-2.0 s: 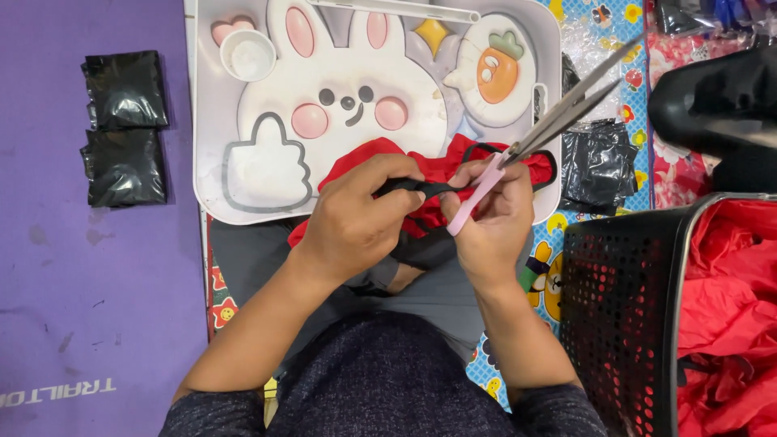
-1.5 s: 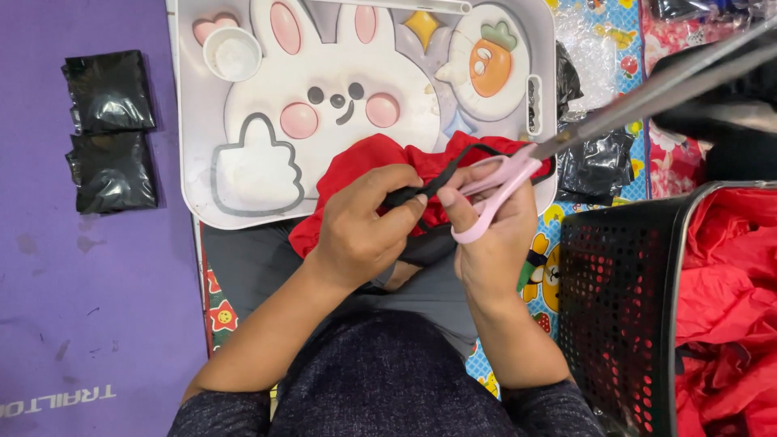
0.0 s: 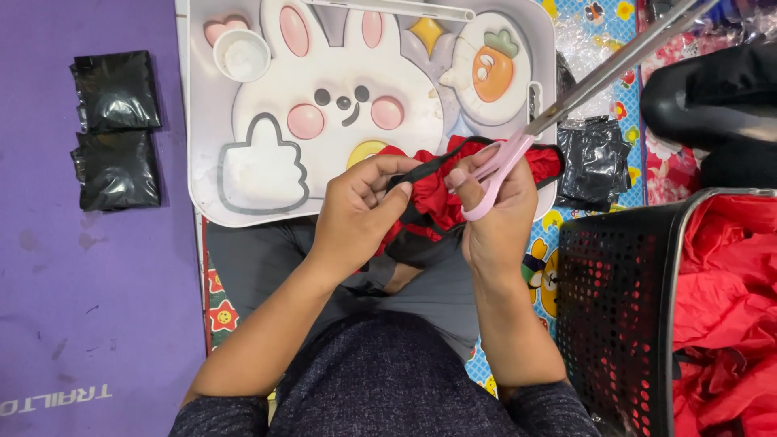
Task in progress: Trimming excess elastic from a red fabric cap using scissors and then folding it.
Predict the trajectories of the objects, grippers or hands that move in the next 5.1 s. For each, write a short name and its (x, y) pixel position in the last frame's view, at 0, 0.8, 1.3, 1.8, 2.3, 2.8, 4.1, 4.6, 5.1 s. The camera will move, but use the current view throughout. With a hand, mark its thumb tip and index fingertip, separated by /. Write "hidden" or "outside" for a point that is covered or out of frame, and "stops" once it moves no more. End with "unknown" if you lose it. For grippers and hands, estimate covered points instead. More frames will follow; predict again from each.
red fabric cap with black elastic trim: (437, 194) (427, 199) (427, 193) (441, 188) (454, 183) (453, 183) (457, 184) (463, 182) (467, 184)
pink-handled scissors: (543, 121) (512, 123) (480, 150) (484, 168) (437, 215) (433, 213) (562, 245) (538, 293) (508, 302)
left hand: (404, 190)/(416, 166) (408, 191)/(409, 181) (402, 183)/(401, 187) (385, 161)/(390, 165) (383, 154)/(390, 157) (387, 156)/(394, 157) (392, 172)/(400, 155) (390, 175)/(401, 154) (392, 190)/(414, 155)
right hand: (448, 172)/(475, 163) (427, 181)/(454, 170) (413, 186)/(442, 181) (440, 226)/(468, 203) (452, 269)/(470, 256) (462, 266)/(469, 247) (518, 262)/(539, 253) (516, 308)/(521, 307) (499, 315)/(499, 314)

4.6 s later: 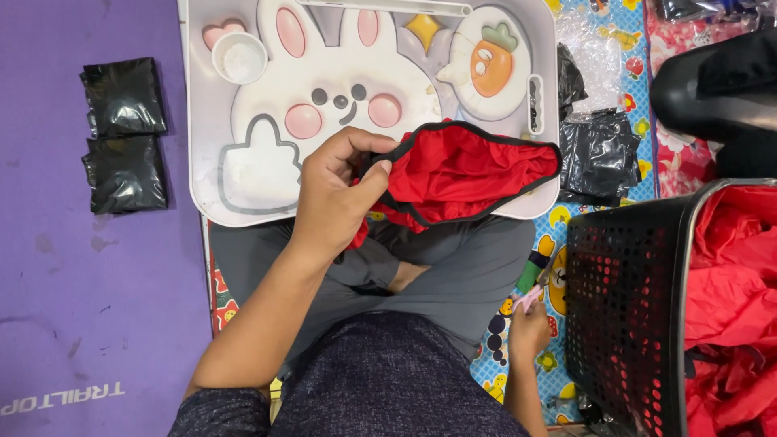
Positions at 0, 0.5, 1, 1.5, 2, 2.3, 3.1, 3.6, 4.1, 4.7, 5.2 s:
red fabric cap with black elastic trim: (459, 174) (462, 175) (458, 178) (444, 183) (425, 187) (428, 200) (432, 197) (445, 201) (450, 201) (436, 200) (441, 198)
pink-handled scissors: (538, 286) (510, 298) (513, 315) stops
left hand: (385, 168)/(396, 147) (387, 183)/(408, 147) (408, 170)/(412, 143) (420, 172)/(424, 167) (398, 163)/(402, 159) (410, 174)/(415, 166) (405, 158)/(400, 156) (440, 168)/(451, 162) (444, 163)/(453, 160) (440, 157)/(448, 162) (437, 160)/(443, 166)
right hand: (521, 306)/(527, 305) (505, 314)/(505, 313) (482, 293)/(492, 285) (429, 205)/(465, 184) (449, 176)/(454, 142) (471, 173)/(447, 146) (477, 167)/(473, 154) (481, 162)/(474, 153) (483, 156)/(495, 134) (472, 145)/(469, 153) (457, 155)/(462, 148)

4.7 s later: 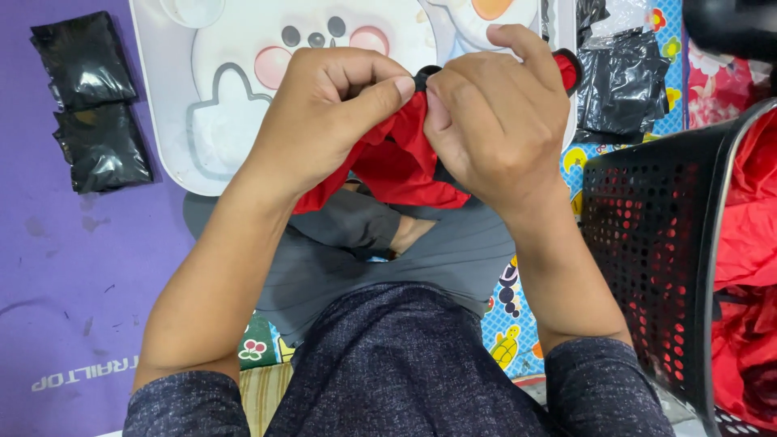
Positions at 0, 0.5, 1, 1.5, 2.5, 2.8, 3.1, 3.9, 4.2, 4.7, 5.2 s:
red fabric cap with black elastic trim: (403, 146) (408, 143) (419, 140) (441, 127) (415, 140) (426, 139) (414, 142) (418, 144) (409, 147) (410, 146) (430, 139)
left hand: (402, 91)/(415, 99) (398, 95)/(409, 104) (407, 95)/(416, 101) (394, 72)/(408, 72) (409, 102)/(419, 93) (412, 108)/(420, 98) (407, 111)/(418, 97) (400, 96)/(417, 97) (393, 92)/(409, 94) (393, 89)/(409, 100) (380, 79)/(401, 82)
right hand: (440, 73)/(434, 81) (424, 86)/(426, 75) (460, 73)/(457, 62) (512, 170)/(518, 182) (436, 84)/(440, 80) (446, 97)/(456, 80) (431, 94)/(436, 86) (466, 86)/(475, 75) (433, 97)/(439, 98) (431, 97)/(436, 89) (467, 109)/(477, 104)

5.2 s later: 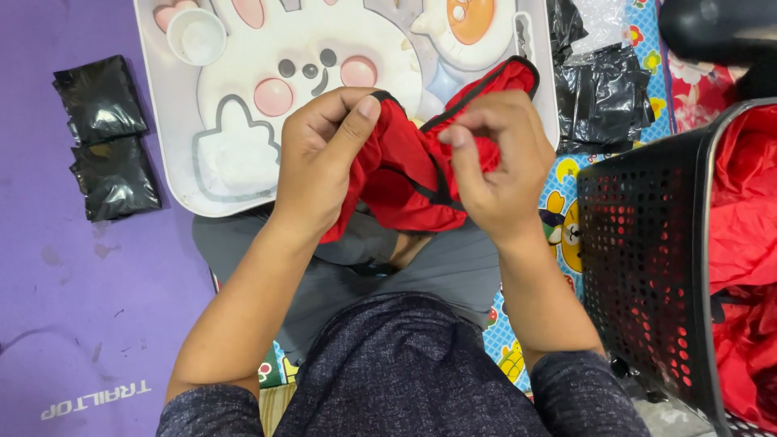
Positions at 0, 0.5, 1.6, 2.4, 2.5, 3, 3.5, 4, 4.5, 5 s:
red fabric cap with black elastic trim: (419, 160) (438, 156) (440, 163) (441, 173) (439, 173) (438, 174) (439, 173) (436, 176) (431, 176) (429, 181)
pink-handled scissors: hidden hidden (572, 245) (477, 197) (478, 198) (477, 199) (496, 193) (482, 198) (488, 202) (477, 212)
left hand: (370, 108)/(390, 109) (381, 111)/(388, 99) (401, 127)/(406, 122) (416, 151)/(419, 138) (414, 150)/(418, 137) (409, 154)/(416, 139) (410, 156)/(416, 143) (413, 163)/(414, 155) (408, 147)/(412, 145) (402, 142)/(413, 145)
right hand: (454, 131)/(462, 127) (495, 259)/(529, 244) (537, 286)/(555, 272) (475, 261)/(493, 225) (478, 259)/(495, 225) (483, 260)/(495, 230) (489, 258)/(511, 229) (492, 257)/(507, 228) (488, 266)/(507, 239) (486, 277)/(499, 250)

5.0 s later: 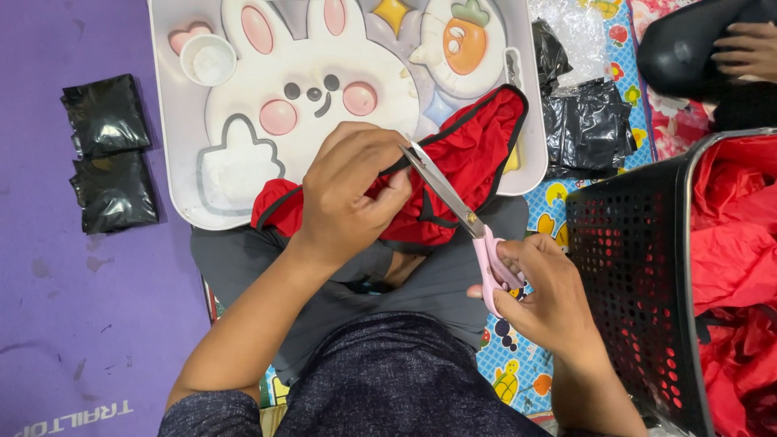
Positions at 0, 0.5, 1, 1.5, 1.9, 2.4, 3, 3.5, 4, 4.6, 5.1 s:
pink-handled scissors: (471, 222) (484, 214) (467, 222) (470, 215) (475, 214) (464, 217) (466, 215) (488, 210) (473, 218) (588, 232) (504, 301)
left hand: (403, 153)/(413, 155) (402, 150)/(413, 154) (404, 155)/(413, 163) (399, 153)/(408, 158) (390, 154)/(393, 150) (401, 160)/(404, 146) (401, 164)/(402, 151) (397, 166)/(400, 155) (393, 174)/(394, 158) (379, 157)/(381, 148) (380, 151)/(390, 151)
right hand: (480, 285)/(492, 258) (487, 277)/(498, 256) (470, 280)/(483, 257) (479, 274)/(492, 257) (468, 281)/(489, 246) (471, 276)/(484, 243) (485, 278)/(491, 252) (490, 273)/(506, 248) (491, 289)/(502, 254) (555, 261)/(570, 262) (494, 325)/(495, 327)

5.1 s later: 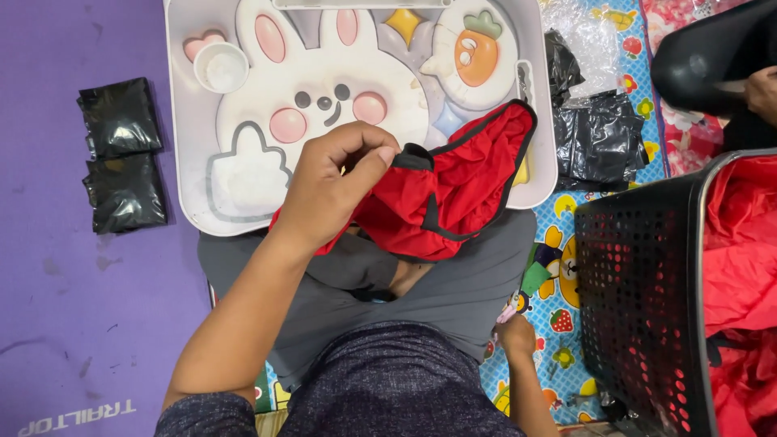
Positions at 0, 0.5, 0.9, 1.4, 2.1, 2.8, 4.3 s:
red fabric cap with black elastic trim: (435, 194) (444, 186) (438, 196) (436, 199) (431, 191) (402, 203) (432, 203)
left hand: (387, 160)/(398, 160) (434, 192)/(442, 190) (388, 199)/(391, 192) (367, 204)/(379, 188) (323, 184)/(318, 210) (261, 139)/(276, 140) (351, 167)/(345, 192)
right hand: (499, 333)/(500, 335) (487, 235)/(507, 220) (462, 193)/(469, 187) (468, 191)/(476, 173) (536, 183)/(526, 196) (534, 169)/(528, 169) (537, 175)/(534, 178)

